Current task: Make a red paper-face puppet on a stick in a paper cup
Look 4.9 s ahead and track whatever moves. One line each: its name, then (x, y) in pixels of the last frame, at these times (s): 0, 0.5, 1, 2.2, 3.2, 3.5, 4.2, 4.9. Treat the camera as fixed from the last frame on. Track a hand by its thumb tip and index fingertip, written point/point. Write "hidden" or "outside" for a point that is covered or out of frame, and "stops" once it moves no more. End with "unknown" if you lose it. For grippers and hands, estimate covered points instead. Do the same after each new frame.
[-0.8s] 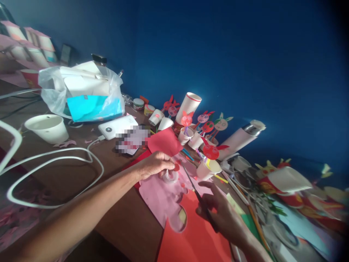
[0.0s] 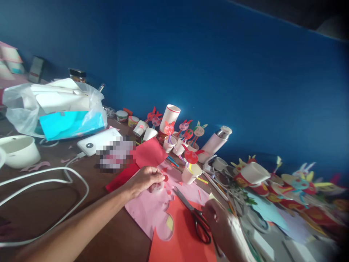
small red paper cutout: (165, 178) (185, 191) (191, 195) hidden hidden hidden hidden hidden
white stick: (217, 188) (217, 188) (217, 188) (217, 188) (217, 188) (217, 188) (210, 188) (213, 191)
left hand: (166, 176)/(162, 182) (185, 191)/(182, 196) (173, 177)/(175, 176) (165, 175)/(171, 172) (177, 177)/(176, 177) (172, 174)/(169, 174) (171, 168)/(172, 166) (152, 148)/(148, 147)
right hand: (201, 207)/(204, 215) (188, 191)/(185, 195) (193, 192)/(192, 198) (193, 196)/(189, 197) (243, 185)/(238, 189) (234, 183)/(230, 182) (215, 194)/(211, 192) (202, 203)/(208, 215)

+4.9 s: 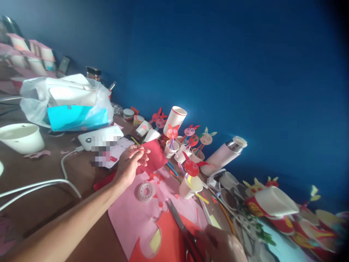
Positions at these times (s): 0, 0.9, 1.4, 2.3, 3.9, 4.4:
roll of clear tape: (146, 191) (170, 198) (173, 198) (176, 200) (165, 199) (168, 203)
left hand: (146, 151)/(143, 150) (154, 173)/(154, 175) (170, 184)/(164, 198) (173, 212)/(177, 212) (157, 189)/(156, 200) (163, 190)/(161, 200)
right hand: (197, 225)/(203, 242) (178, 212)/(174, 206) (174, 215)/(172, 208) (183, 209)/(174, 209) (168, 216)/(172, 194) (165, 219)/(176, 198)

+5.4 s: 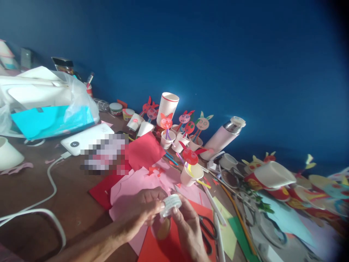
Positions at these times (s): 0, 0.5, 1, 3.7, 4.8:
left hand: (166, 204)/(169, 209) (160, 208)/(165, 207) (159, 204)/(162, 206) (160, 212)/(166, 207) (171, 212)/(172, 210)

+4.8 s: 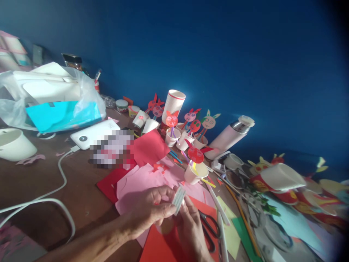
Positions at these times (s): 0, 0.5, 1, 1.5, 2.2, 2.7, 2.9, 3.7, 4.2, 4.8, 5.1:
roll of clear tape: (178, 200) (177, 196) (179, 197) (180, 198) (179, 199) (179, 199) (179, 199) (178, 195) (175, 205) (173, 209) (171, 212)
left hand: (177, 208)/(177, 206) (178, 206)/(176, 206) (172, 208)/(177, 213) (173, 209)/(173, 214) (170, 209)/(174, 212) (171, 209)/(175, 211) (171, 210)/(174, 211) (179, 205)/(179, 204) (175, 201)/(173, 201) (170, 208)/(169, 208) (165, 212)/(170, 212)
right hand: (180, 200)/(175, 191) (182, 201)/(178, 199) (183, 207)/(180, 203) (182, 210)/(179, 204) (183, 207)/(177, 200) (183, 207)/(179, 201) (181, 209)/(179, 205) (181, 205)/(177, 198) (182, 211)/(175, 211) (175, 214)/(169, 202) (174, 216)/(167, 204)

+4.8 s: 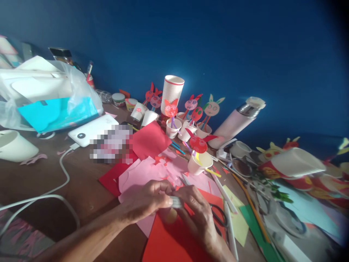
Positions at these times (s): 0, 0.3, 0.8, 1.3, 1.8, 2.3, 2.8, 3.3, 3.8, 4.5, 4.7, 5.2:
roll of clear tape: (175, 202) (172, 204) (172, 204) (177, 199) (172, 203) (182, 195) (178, 199) (180, 201) (180, 196) (178, 201) stops
left hand: (171, 201)/(170, 201) (166, 205)/(172, 204) (169, 201)/(171, 204) (167, 202)/(173, 203) (174, 200)/(173, 205) (178, 204)/(181, 204) (177, 212)/(174, 210) (180, 212)/(185, 203) (176, 208)/(179, 203) (174, 212)/(177, 207) (176, 207)/(179, 206) (175, 210)/(178, 207)
right hand: (178, 206)/(170, 194) (177, 208)/(169, 197) (178, 209)/(170, 197) (181, 203)/(176, 197) (176, 208)/(169, 201) (187, 198)/(184, 187) (180, 207)/(176, 190) (189, 193)/(177, 188) (182, 206)/(179, 186) (190, 198)/(179, 189) (186, 204)/(180, 185) (189, 196)/(179, 187)

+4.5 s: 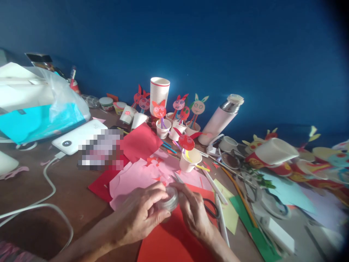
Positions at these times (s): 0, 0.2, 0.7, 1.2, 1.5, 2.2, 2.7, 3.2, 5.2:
left hand: (166, 210)/(168, 205) (167, 205)/(170, 203) (166, 208)/(169, 205) (167, 212)/(169, 211) (167, 209)/(172, 204) (165, 200)/(162, 209) (160, 201)/(164, 205) (154, 199)/(158, 207) (162, 187)/(163, 188)
right hand: (181, 195)/(170, 187) (177, 201)/(171, 183) (179, 193)/(170, 185) (179, 199)/(169, 193) (176, 204)/(168, 189) (171, 208)/(166, 199) (173, 197)/(169, 190) (173, 197)/(168, 193) (167, 194)/(164, 185)

